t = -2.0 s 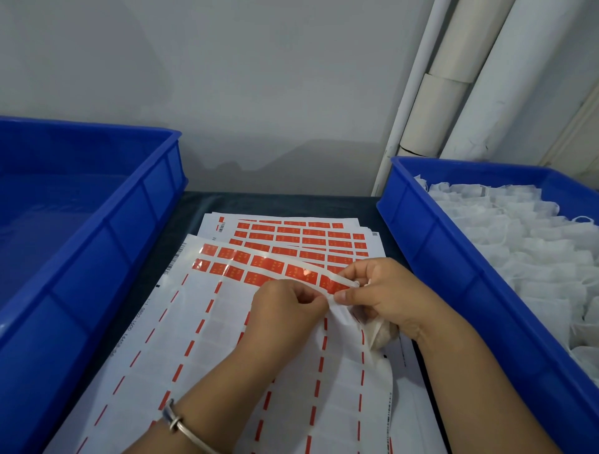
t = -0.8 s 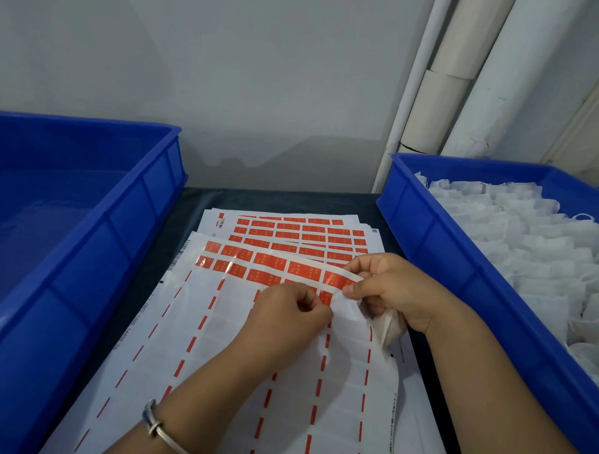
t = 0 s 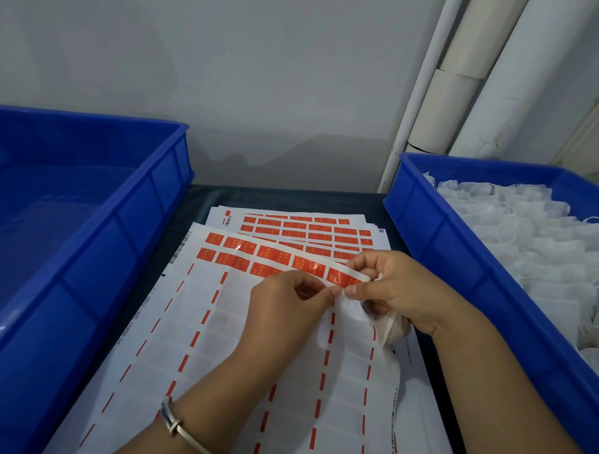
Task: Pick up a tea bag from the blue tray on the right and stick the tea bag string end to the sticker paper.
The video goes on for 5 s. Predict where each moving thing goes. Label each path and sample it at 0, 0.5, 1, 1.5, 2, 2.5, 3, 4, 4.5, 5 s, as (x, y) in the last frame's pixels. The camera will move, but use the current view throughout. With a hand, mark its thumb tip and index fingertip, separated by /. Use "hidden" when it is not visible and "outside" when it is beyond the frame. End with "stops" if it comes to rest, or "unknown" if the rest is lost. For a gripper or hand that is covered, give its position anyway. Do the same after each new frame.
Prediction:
white tea bag with string: (391, 327) (384, 329) (393, 325) (396, 318) (393, 318) (381, 363) (380, 371) (377, 364) (377, 361) (369, 378)
mostly used sheet of red stickers: (260, 344) (257, 343) (257, 344) (247, 353) (231, 419) stops
small red sticker label: (328, 296) (310, 286) (310, 283) (278, 286) (291, 288) (315, 333) (324, 367) (326, 340) (333, 338) (328, 350)
left hand: (339, 282)/(330, 289) (334, 288)/(331, 289) (321, 283)/(318, 297) (273, 276)/(276, 287) (282, 285)/(288, 291) (307, 327)/(321, 330) (315, 356)/(335, 366) (299, 330)/(325, 342) (322, 337)/(346, 355) (330, 373)/(334, 366)
right hand: (336, 287)/(336, 271) (331, 288)/(336, 276) (340, 285)/(343, 270) (369, 259)/(373, 256) (364, 267)/(368, 250) (326, 329)/(329, 280) (319, 335)/(322, 291) (313, 324)/(327, 283) (317, 320)/(338, 272) (329, 339)/(324, 282)

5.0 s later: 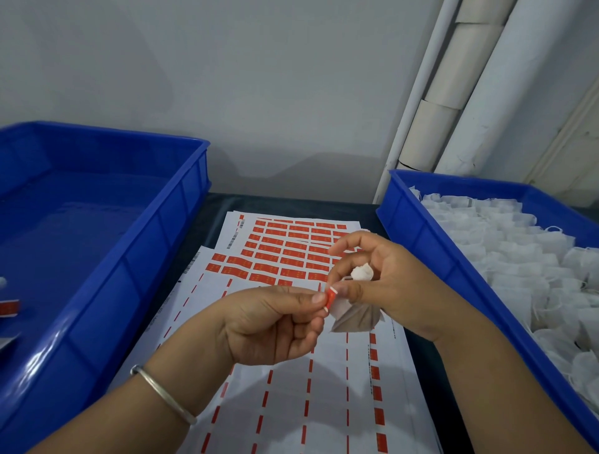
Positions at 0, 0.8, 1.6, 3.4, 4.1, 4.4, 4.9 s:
white tea bag with string: hidden hidden hidden hidden outside outside (385, 380)
left hand: (331, 312)/(334, 312) (333, 305)/(332, 297) (334, 292)/(329, 294) unknown
right hand: (331, 287)/(327, 256) (321, 282)/(331, 255) (325, 277)/(341, 261) unknown

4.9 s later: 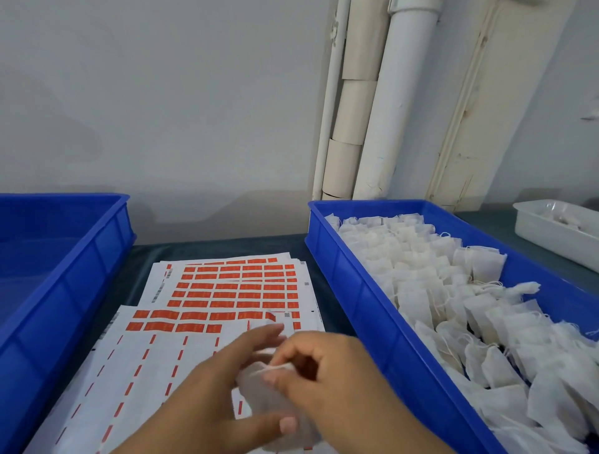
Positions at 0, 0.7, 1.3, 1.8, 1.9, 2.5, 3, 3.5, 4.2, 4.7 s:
white tea bag with string: (274, 404) (252, 387) (253, 364) (248, 384) (254, 383) (268, 376) (260, 352) (249, 389) (240, 360) (237, 368)
left hand: (299, 392)/(281, 325) (239, 349)/(245, 352) (230, 337)/(230, 327) (222, 318)/(226, 309) (210, 319)/(216, 311) (194, 326)/(187, 325) (252, 409)/(258, 378) (252, 344)/(258, 339) (220, 326)/(224, 329) (222, 332)/(212, 317)
right hand: (258, 367)/(263, 375) (266, 343)/(274, 347) (268, 333)/(262, 334) (236, 347)/(231, 351) (231, 348)/(229, 357) (244, 382)/(240, 368) (240, 364)/(235, 339) (222, 382)/(212, 362) (209, 356)/(220, 338) (221, 337)/(212, 348)

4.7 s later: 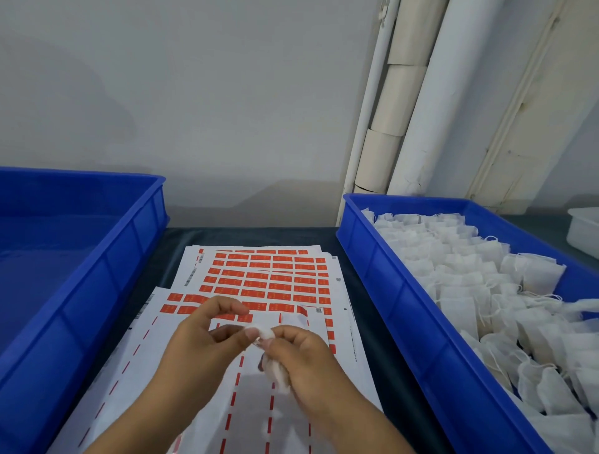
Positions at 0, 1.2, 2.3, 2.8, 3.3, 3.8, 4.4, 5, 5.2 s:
white tea bag with string: (274, 363) (282, 357) (290, 375) (296, 340) (299, 322) (303, 317) (292, 328) stops
mostly used sheet of red stickers: (217, 369) (217, 369) (217, 369) (217, 369) (220, 357) (217, 360) (213, 362) stops
left hand: (260, 324)/(251, 308) (261, 333)/(262, 334) (254, 290)/(257, 285) (248, 305)/(247, 286) (242, 285)/(244, 276) (259, 312)/(249, 299) (249, 311)/(248, 321) (249, 312)/(248, 312) (251, 311)/(249, 310)
right hand: (259, 330)/(250, 340) (267, 329)/(260, 343) (278, 317)/(267, 325) (270, 295)/(270, 294) (247, 314)/(254, 302) (251, 307)/(251, 291) (242, 309)/(245, 291) (245, 310)/(249, 293) (244, 309)/(250, 292)

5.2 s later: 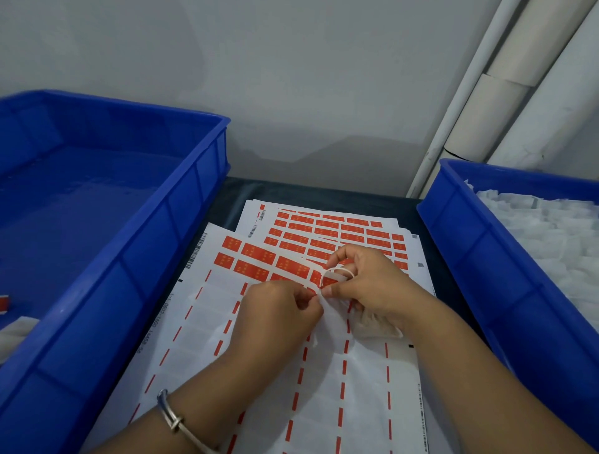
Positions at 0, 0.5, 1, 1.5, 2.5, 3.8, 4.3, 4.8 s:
white tea bag with string: (374, 323) (376, 323) (377, 323) (377, 324) (383, 320) (377, 328) (393, 352) (394, 386)
mostly used sheet of red stickers: (275, 343) (277, 345) (276, 345) (277, 346) (277, 343) (273, 388) stops
small red sticker label: (305, 292) (306, 293) (306, 293) (310, 294) (310, 292) (273, 293) (275, 313) (361, 438)
left hand: (321, 289)/(317, 285) (321, 291)/(317, 289) (324, 285)/(319, 280) (312, 282)/(309, 285) (326, 291)/(320, 273) (268, 289)/(274, 292) (269, 316)/(275, 324) (353, 426)/(387, 418)
right hand: (313, 285)/(322, 265) (315, 285)/(322, 266) (314, 286)/(321, 264) (320, 285)/(325, 266) (319, 289)/(325, 277) (338, 275)/(341, 281) (352, 302)/(354, 283) (359, 336)/(344, 296)

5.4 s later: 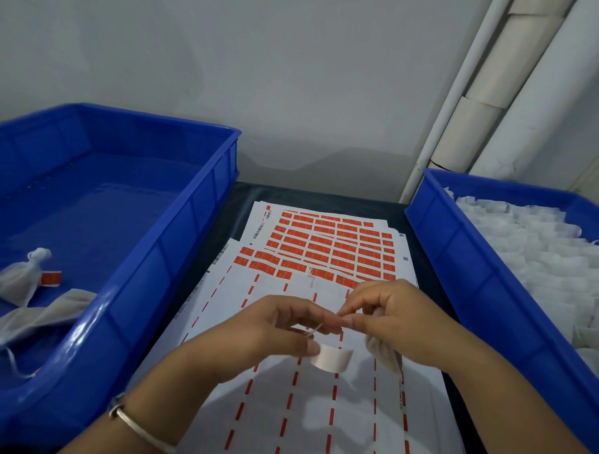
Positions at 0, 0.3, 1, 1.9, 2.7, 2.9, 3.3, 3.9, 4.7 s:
white tea bag with string: (385, 354) (406, 340) (335, 375) (369, 387) (375, 393) (386, 392) (396, 389) (364, 401) (363, 377)
small red sticker label: (331, 359) (310, 294) (323, 287) (337, 306) (334, 321) (335, 323) (344, 322) (343, 313) (345, 269)
left hand: (321, 346)/(350, 328) (302, 297)/(315, 292) (316, 292)/(332, 279) (330, 304)/(331, 304) (324, 321)/(326, 319) (328, 321)/(326, 294) (329, 325)/(339, 303) (338, 322)/(336, 306) (345, 255)/(357, 250)
right hand: (329, 316)/(330, 320) (365, 281)/(366, 282) (328, 289)/(327, 288) (337, 308)/(338, 308) (335, 321)/(336, 324) (340, 322)/(339, 324) (343, 334)/(346, 323) (342, 318)/(341, 319) (351, 328)/(355, 303)

